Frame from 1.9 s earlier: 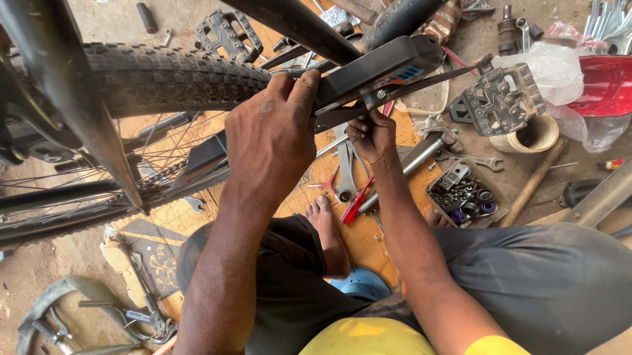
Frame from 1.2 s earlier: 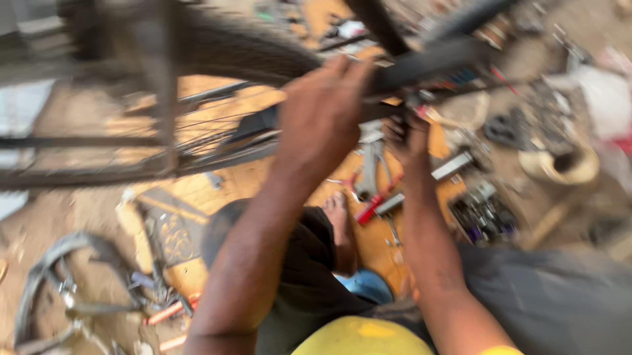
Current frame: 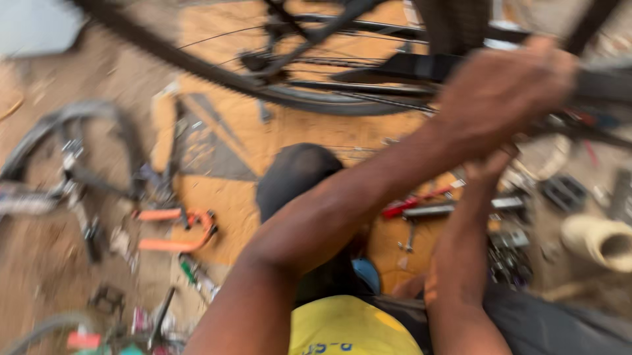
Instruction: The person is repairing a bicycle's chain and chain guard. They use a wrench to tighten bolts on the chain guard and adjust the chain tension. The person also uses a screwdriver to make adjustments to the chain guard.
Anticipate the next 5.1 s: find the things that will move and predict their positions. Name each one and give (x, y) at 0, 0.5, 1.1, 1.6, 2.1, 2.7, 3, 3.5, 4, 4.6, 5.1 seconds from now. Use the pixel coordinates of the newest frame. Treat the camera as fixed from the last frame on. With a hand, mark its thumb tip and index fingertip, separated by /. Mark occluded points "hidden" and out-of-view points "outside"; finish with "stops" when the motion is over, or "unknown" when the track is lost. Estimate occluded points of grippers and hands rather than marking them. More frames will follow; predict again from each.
black chain guard: (464, 71) (526, 110) (528, 107) (519, 115) (517, 116) (519, 121) (521, 117) (497, 109) stops
small silver bolt: hidden hidden hidden hidden hidden hidden hidden hidden hidden (533, 212) (591, 203)
left hand: (553, 91)/(586, 54) (532, 96)/(542, 78) (517, 105)/(536, 84) (525, 111)/(546, 88) (524, 116)/(545, 91) (526, 126)/(555, 98) (538, 131)/(567, 90) (502, 154)/(527, 184) (526, 169)/(571, 199) (570, 177)/(616, 169) outside
right hand: (510, 129)/(497, 107) (499, 149)/(494, 145) (498, 148)/(492, 146) (492, 151)/(484, 146) (492, 148)/(484, 148) (490, 147)/(485, 146) (489, 150)/(477, 152) (533, 192)/(538, 184) (508, 224)/(517, 213) (531, 225)/(548, 208) (600, 184)/(616, 163)

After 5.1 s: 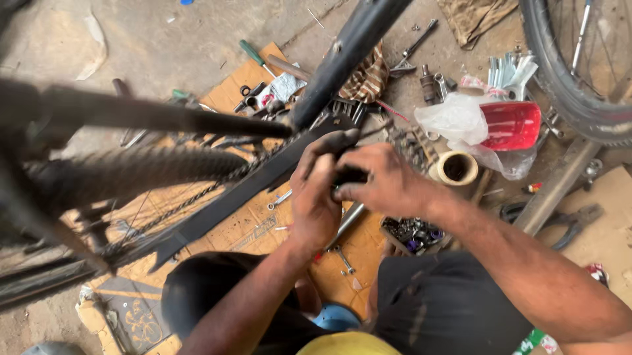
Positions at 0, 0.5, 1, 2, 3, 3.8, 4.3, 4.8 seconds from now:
black chain guard: (252, 187) (252, 187) (236, 207) (239, 201) (245, 200) (245, 198) (241, 195) (234, 193)
small silver bolt: (349, 210) (367, 180) (360, 139) (352, 130) (352, 138) hidden hidden hidden
left hand: (324, 156)/(343, 137) (363, 181)/(352, 146) (319, 164)/(305, 127) (311, 168)/(310, 131) (307, 161)/(309, 129) (308, 155)/(308, 125) (308, 156)/(307, 131) (304, 151)/(305, 121)
right hand: (342, 194)/(338, 172) (362, 164)/(359, 149) (364, 142)/(364, 135) (355, 135)/(357, 133) (356, 138)/(351, 134) (356, 151)/(348, 138) (353, 134)/(352, 126) (346, 117)/(352, 112)

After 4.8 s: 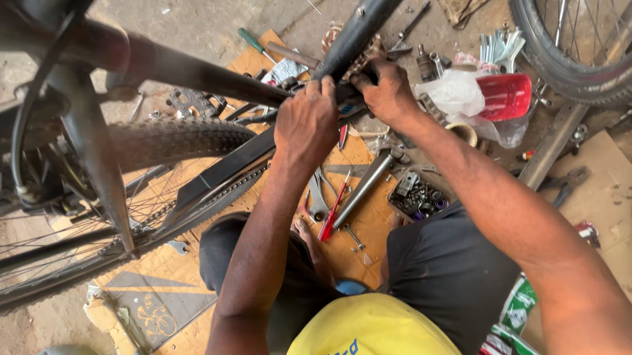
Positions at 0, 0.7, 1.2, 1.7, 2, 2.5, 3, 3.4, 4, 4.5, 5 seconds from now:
left hand: (322, 102)/(322, 73) (326, 104)/(323, 79) (329, 114)/(315, 78) (331, 117)/(317, 91) (328, 115)/(312, 92) (312, 110)/(312, 86) (313, 111)/(315, 85) (314, 112)/(316, 86) (317, 105)/(315, 83) (318, 107)/(317, 87) (318, 108)/(319, 89)
right hand: (354, 75)/(359, 71) (355, 74)/(355, 75) (365, 97)/(358, 87) (373, 103)/(360, 78) (363, 80)/(360, 72) (362, 85)/(357, 82) (360, 78)/(362, 80) (355, 82)/(358, 79) (364, 86)/(361, 79) (367, 88)/(365, 80) (361, 81)/(359, 84)

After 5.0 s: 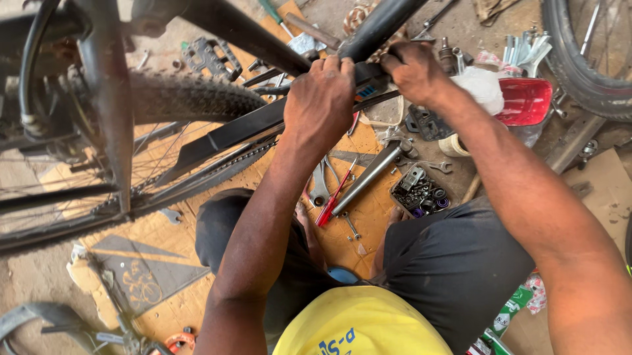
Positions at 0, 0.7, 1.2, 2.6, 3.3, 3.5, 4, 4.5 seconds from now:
black chain guard: (273, 116) (270, 113) (265, 120) (271, 120) (266, 117) (265, 122) (264, 118) (227, 135)
left hand: (337, 81)/(340, 61) (336, 86)/(340, 64) (328, 84)/(335, 61) (337, 85)/(338, 70) (335, 94)/(332, 69) (337, 94)/(332, 68) (318, 92)/(328, 66) (308, 114)/(304, 107)
right hand: (383, 61)/(380, 65) (379, 56)/(380, 57) (385, 52)/(385, 66) (376, 52)/(378, 63) (393, 55)/(388, 59) (381, 52)/(385, 48) (391, 51)/(397, 50) (338, 197)/(327, 189)

